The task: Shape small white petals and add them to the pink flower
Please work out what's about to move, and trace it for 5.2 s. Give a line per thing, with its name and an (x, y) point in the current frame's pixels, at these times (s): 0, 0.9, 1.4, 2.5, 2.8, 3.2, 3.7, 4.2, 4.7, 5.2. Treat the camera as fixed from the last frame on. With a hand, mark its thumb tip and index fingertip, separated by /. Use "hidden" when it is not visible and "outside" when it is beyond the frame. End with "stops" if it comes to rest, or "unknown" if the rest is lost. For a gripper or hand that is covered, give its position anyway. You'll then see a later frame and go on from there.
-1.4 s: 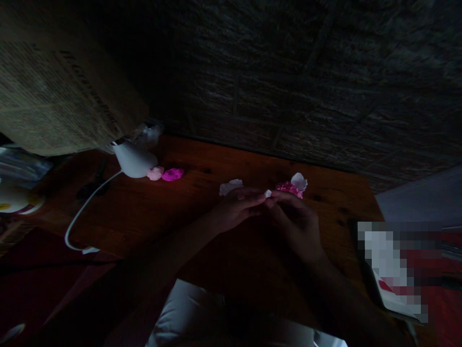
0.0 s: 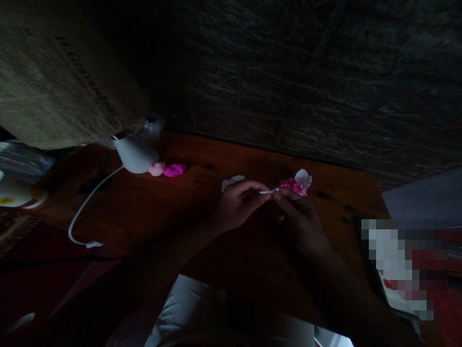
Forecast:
small white rolled petal: (269, 192) (267, 193) (274, 190) (275, 189) (275, 189) (275, 188) (277, 187) (271, 191) stops
left hand: (271, 194)/(269, 195) (269, 196)/(268, 195) (272, 191)/(270, 196) (273, 190)/(273, 198) (272, 190)/(273, 198) (270, 189)/(273, 196) (267, 185)/(266, 186) (273, 194)/(270, 191) (269, 191)/(271, 189) (270, 192)/(268, 193)

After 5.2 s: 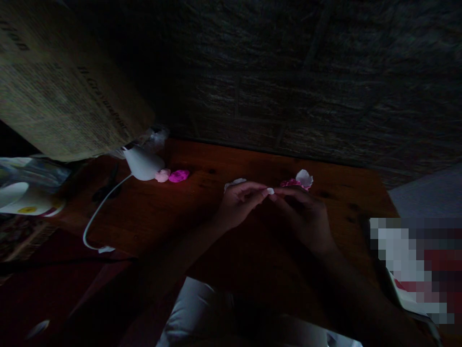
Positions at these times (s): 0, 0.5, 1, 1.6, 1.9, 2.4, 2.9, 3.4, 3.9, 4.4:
small white rolled petal: (271, 191) (271, 191) (271, 192) (270, 189) (271, 190) (272, 192) (270, 194) (267, 198) stops
left hand: (270, 193)/(269, 194) (275, 198)/(272, 191) (275, 199)/(271, 194) (272, 195)/(269, 192) (273, 197)/(270, 193) (272, 198)/(271, 194) (270, 201)/(269, 193) (263, 202)/(268, 201) (262, 204)/(265, 204) (258, 202)/(257, 191)
right hand: (272, 198)/(270, 192) (273, 199)/(270, 192) (272, 199)/(269, 194) (272, 199)/(268, 193) (272, 197)/(268, 193) (273, 198)/(269, 195) (272, 200)/(268, 197) (266, 205)/(266, 204) stops

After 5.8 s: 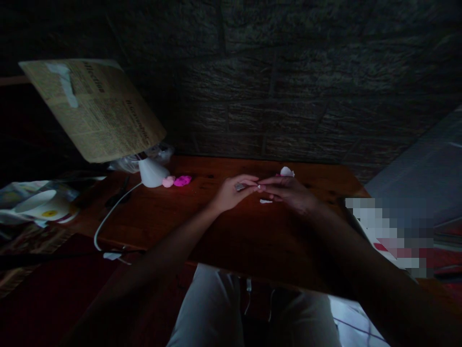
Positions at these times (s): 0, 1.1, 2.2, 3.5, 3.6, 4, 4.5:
left hand: (258, 189)/(258, 181) (257, 188)/(256, 179) (237, 168)/(239, 166) (258, 185)/(258, 181) (258, 186)/(258, 182) (258, 187)/(260, 183) (258, 183)/(259, 182)

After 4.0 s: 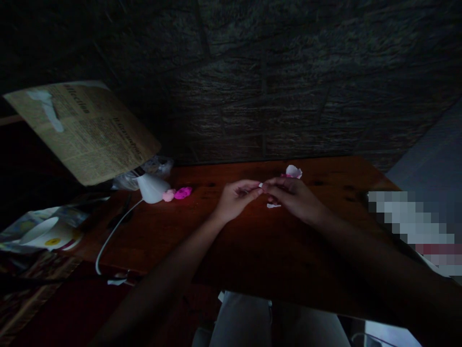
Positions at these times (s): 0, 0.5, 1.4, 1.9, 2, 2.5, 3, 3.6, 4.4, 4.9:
small white rolled petal: (261, 185) (261, 184) (256, 184) (256, 182) (255, 183) (252, 183) (255, 188) (259, 186) (261, 186) (263, 184)
left hand: (263, 192)/(264, 187) (261, 188)/(262, 187) (259, 184)/(257, 187) (256, 183)/(255, 178) (255, 182)/(254, 178) (253, 182)/(251, 178) (258, 188)/(254, 184) (260, 190)/(259, 182) stops

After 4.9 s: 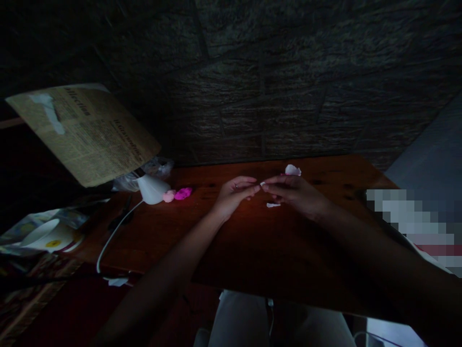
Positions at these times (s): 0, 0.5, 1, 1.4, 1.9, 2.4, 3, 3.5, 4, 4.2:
left hand: (261, 189)/(257, 182) (258, 187)/(254, 182) (261, 190)/(255, 184) (263, 190)/(259, 186) (263, 190)/(263, 188) (262, 187)/(263, 187) (261, 182)/(259, 188) (265, 189)/(265, 189) (263, 188)/(260, 190) (262, 188)/(259, 190)
right hand: (260, 190)/(259, 188) (261, 185)/(263, 190) (261, 179)/(265, 188) (261, 187)/(261, 188) (260, 187)/(259, 188) (258, 186)/(258, 189) (259, 184)/(258, 188) (262, 184)/(260, 187) (259, 189)/(257, 188) (260, 189)/(257, 187)

